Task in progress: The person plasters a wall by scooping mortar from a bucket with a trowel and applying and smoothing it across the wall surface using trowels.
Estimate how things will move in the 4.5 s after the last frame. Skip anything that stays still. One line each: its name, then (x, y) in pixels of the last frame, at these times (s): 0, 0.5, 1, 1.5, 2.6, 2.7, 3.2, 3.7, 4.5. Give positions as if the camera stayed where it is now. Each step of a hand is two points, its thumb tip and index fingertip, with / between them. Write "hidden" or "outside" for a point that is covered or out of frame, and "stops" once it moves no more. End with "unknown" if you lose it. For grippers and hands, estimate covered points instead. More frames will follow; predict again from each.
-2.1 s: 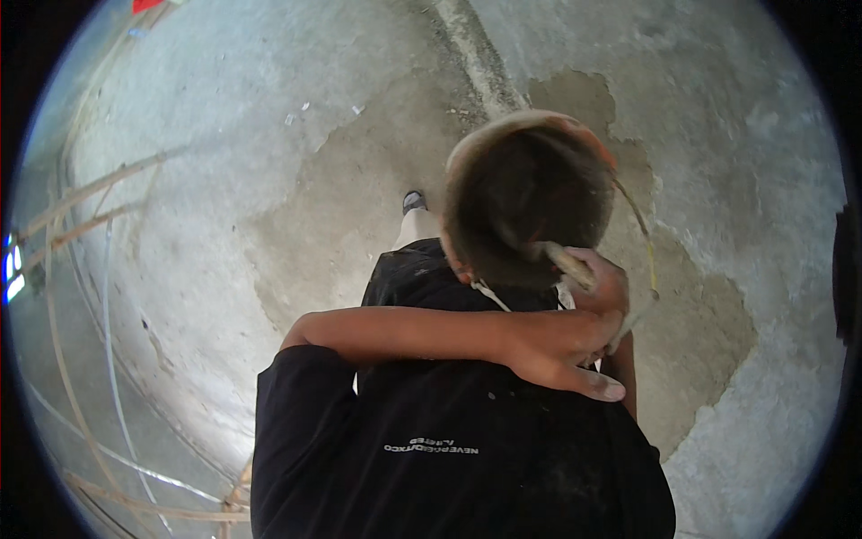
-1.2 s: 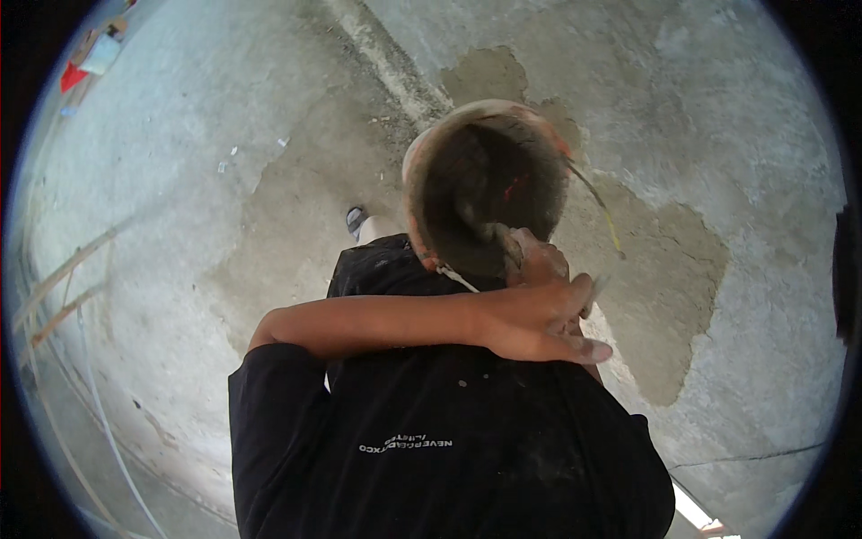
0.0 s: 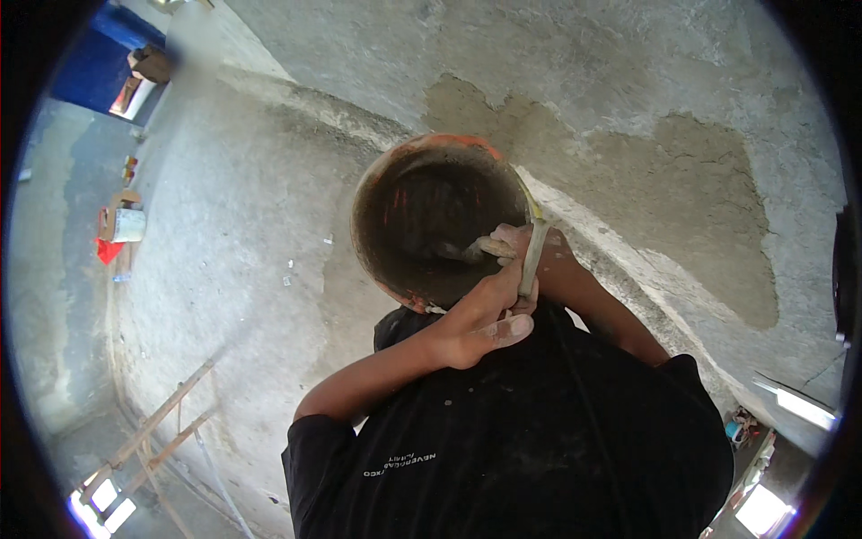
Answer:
orange mortar bucket: (442, 222) (467, 196) (483, 197) (492, 200) (503, 201) (502, 199) (491, 228) (498, 231) (531, 202)
pointed trowel with wooden handle: (466, 252) (453, 242) (477, 211) (498, 193) hidden hidden hidden hidden (501, 239)
left hand: (527, 324)/(526, 306) (563, 289)/(553, 270) (576, 258)/(577, 248) (562, 230)/(572, 221) (558, 192)/(560, 179) (553, 190)/(556, 175) (533, 215)/(539, 182) (554, 238)/(568, 207) (638, 252)/(618, 245)
right hand: (501, 257)/(493, 243) (493, 239)/(486, 222) (502, 226)/(497, 203) (534, 202)/(526, 180) (528, 212)/(505, 189) (542, 224)/(517, 199) (545, 222)/(525, 220) (520, 228)/(494, 209) (542, 233)/(512, 215)

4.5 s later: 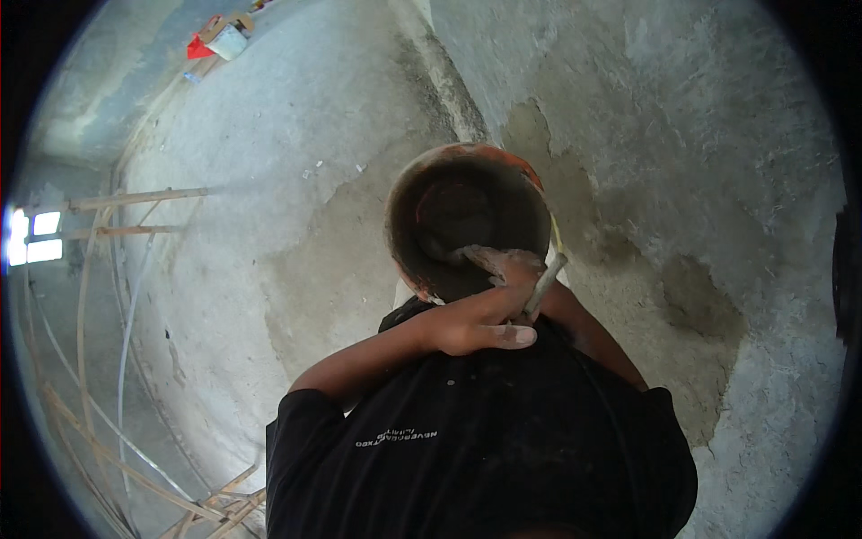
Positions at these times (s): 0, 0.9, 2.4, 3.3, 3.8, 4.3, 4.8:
orange mortar bucket: (467, 224) (479, 227) (487, 229) (480, 219) (453, 188) (403, 157) (388, 154)
pointed trowel with wooden handle: (455, 255) (505, 224) (497, 261) (453, 251) (460, 254) (441, 238) (429, 229)
left hand: (525, 334)/(528, 324) (577, 388)/(552, 333) (585, 391)/(554, 344) (584, 375)/(561, 319) (403, 190)/(436, 223) (293, 117)/(378, 154) (310, 105)/(366, 150)
right hand: (493, 276)/(480, 244) (545, 255)/(535, 224) (532, 291)/(535, 273) (501, 272)/(500, 254) (501, 280)/(504, 260) (467, 280)/(475, 263) (450, 271)/(461, 250)

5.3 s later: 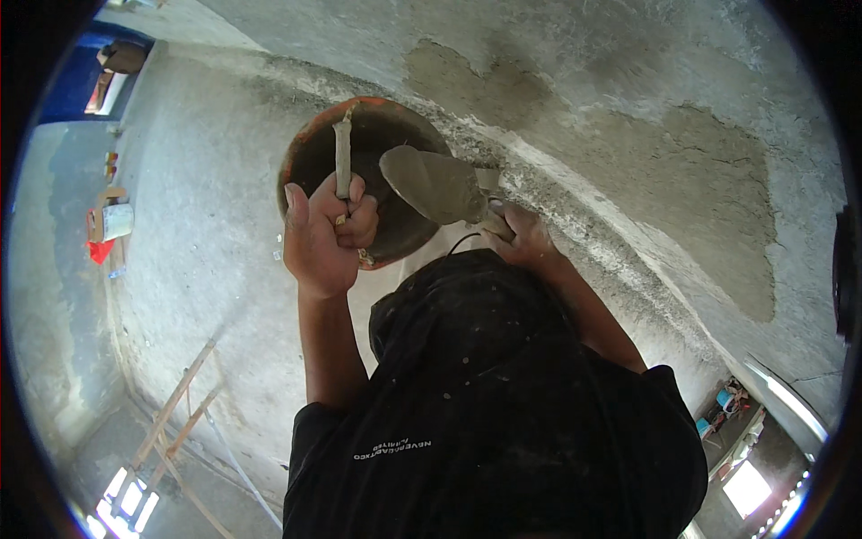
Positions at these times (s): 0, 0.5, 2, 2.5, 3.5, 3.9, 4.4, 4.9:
orange mortar bucket: (366, 181) (442, 152) (423, 174) (419, 177) (411, 185) (403, 190) stops
pointed trowel with wooden handle: (461, 199) (487, 207) (498, 130) (514, 147) (483, 122) (497, 143) (496, 130) (489, 124)
left hand: (270, 189)/(356, 195) (362, 192)/(422, 183) (411, 213)/(429, 205) (404, 215)/(422, 205) (396, 227)/(416, 214) (394, 230)/(413, 217) stops
right hand: (488, 236)/(494, 213) (530, 221)/(530, 204) (503, 158)/(504, 158) (520, 171)/(521, 173) (495, 143)/(498, 146) (504, 163)/(507, 167) (506, 151)/(508, 154) (500, 145)/(503, 148)

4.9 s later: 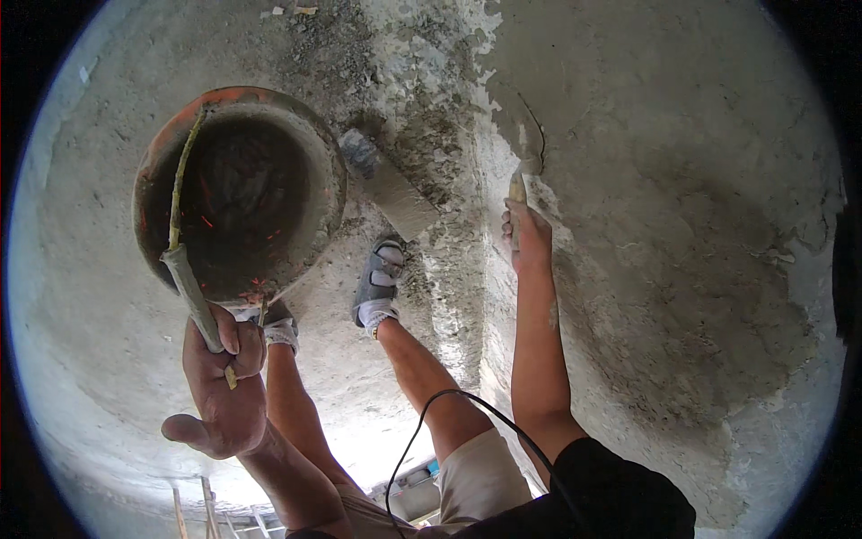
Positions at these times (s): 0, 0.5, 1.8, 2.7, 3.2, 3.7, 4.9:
orange mortar bucket: (240, 197) (184, 248) (193, 296) (330, 231) (309, 214) (341, 222) (291, 222)
pointed trowel with wooden handle: (527, 156) (371, 261) (235, 308) (397, 243) (510, 162) (527, 194) (493, 191)
left hand: (155, 437)/(229, 337) (254, 430)/(294, 345) (401, 399)/(380, 386) (299, 340)/(316, 354) (277, 329)/(293, 341) (303, 325)/(322, 330) (265, 332)/(283, 341)
right hand: (509, 206)/(504, 211) (423, 324)/(426, 290) (303, 322)/(296, 294) (427, 297)/(433, 274) (486, 219)/(480, 213) (517, 247)/(504, 235) (498, 241)/(481, 238)

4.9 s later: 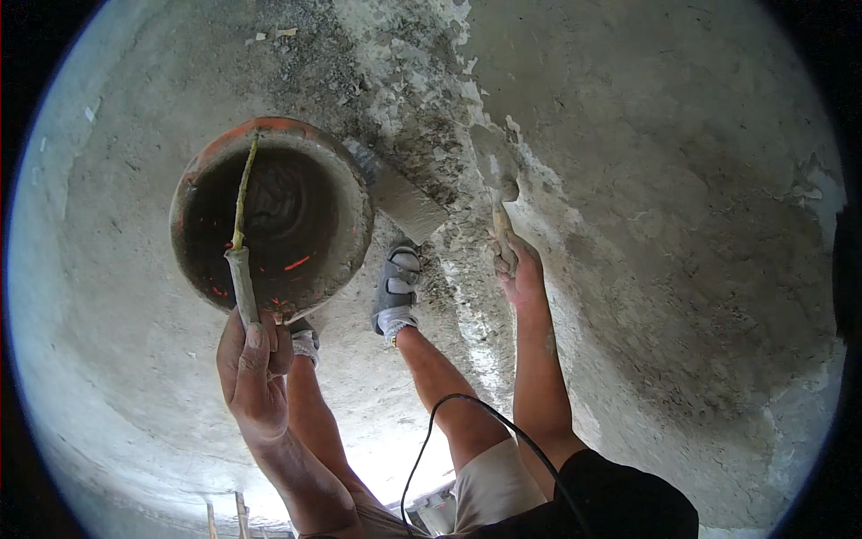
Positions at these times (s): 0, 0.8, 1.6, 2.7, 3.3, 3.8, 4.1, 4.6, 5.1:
orange mortar bucket: (272, 218) (276, 226) (251, 236) (225, 243) (220, 243) (207, 251) (209, 254) (219, 246) (225, 258)
pointed trowel with wooden handle: (501, 182) (532, 194) (514, 156) (502, 161) (521, 134) (556, 145) (522, 180) (423, 223) (237, 254)
left hand: (249, 325)/(270, 335) (257, 327)/(274, 344) (236, 340)/(255, 352) (221, 336)/(239, 351) (226, 337)/(249, 345) (220, 344)/(245, 353) (219, 339)/(245, 353) (236, 338)/(257, 344) (188, 344)/(210, 358)
right hand: (512, 233)/(494, 231) (537, 253)/(524, 250) (521, 212)/(507, 210) (512, 194)/(503, 199) (530, 182)/(521, 186) (567, 206)/(556, 201) (537, 222)/(528, 224) (481, 281)/(468, 291) (432, 204)/(437, 197)

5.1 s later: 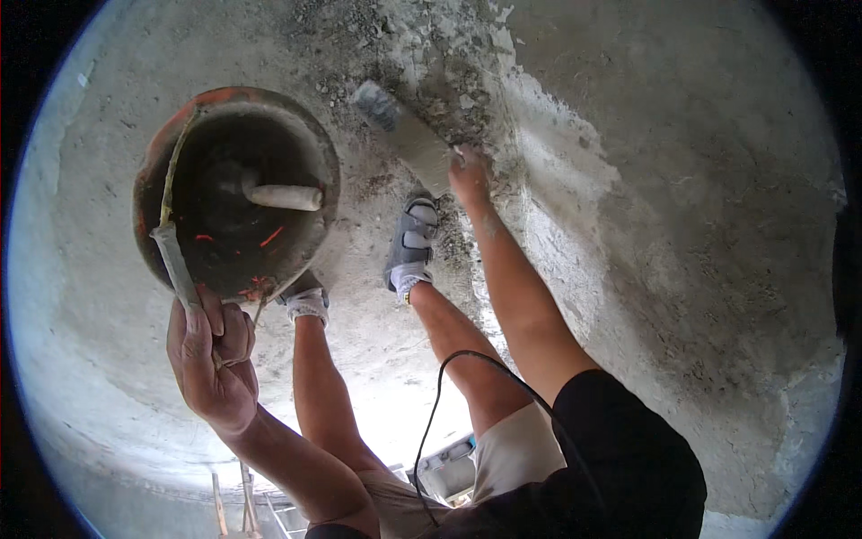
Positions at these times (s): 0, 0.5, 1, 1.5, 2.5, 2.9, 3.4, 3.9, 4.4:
orange mortar bucket: (237, 197) (266, 157) (261, 167) (217, 180) (231, 158) (195, 202) (204, 187) (207, 190) (210, 184)
pointed trowel with wooden handle: (252, 191) (284, 150) (277, 163) (231, 167) (247, 151) (205, 192) (218, 180) (221, 180) (226, 170)
rectangular plastering float: (405, 135) (440, 122) (373, 152) (612, 15) (539, 2) (584, 43) (525, 21) (486, 3) outside
left hand: (190, 304)/(217, 320) (179, 297)/(202, 312) (180, 294)/(203, 315) (168, 299)/(191, 312) (178, 288)/(199, 300) (148, 306)/(170, 324) (159, 311)/(183, 327) (162, 307)/(191, 311) (152, 308)/(177, 323)
right hand: (458, 153)/(463, 147) (412, 187)/(416, 178) (371, 214)/(382, 194) (559, 85)/(583, 79) (526, 53)/(546, 40) (547, 67)/(571, 68) (511, 85)/(537, 79) (474, 63)/(500, 54) (504, 47)/(524, 43)

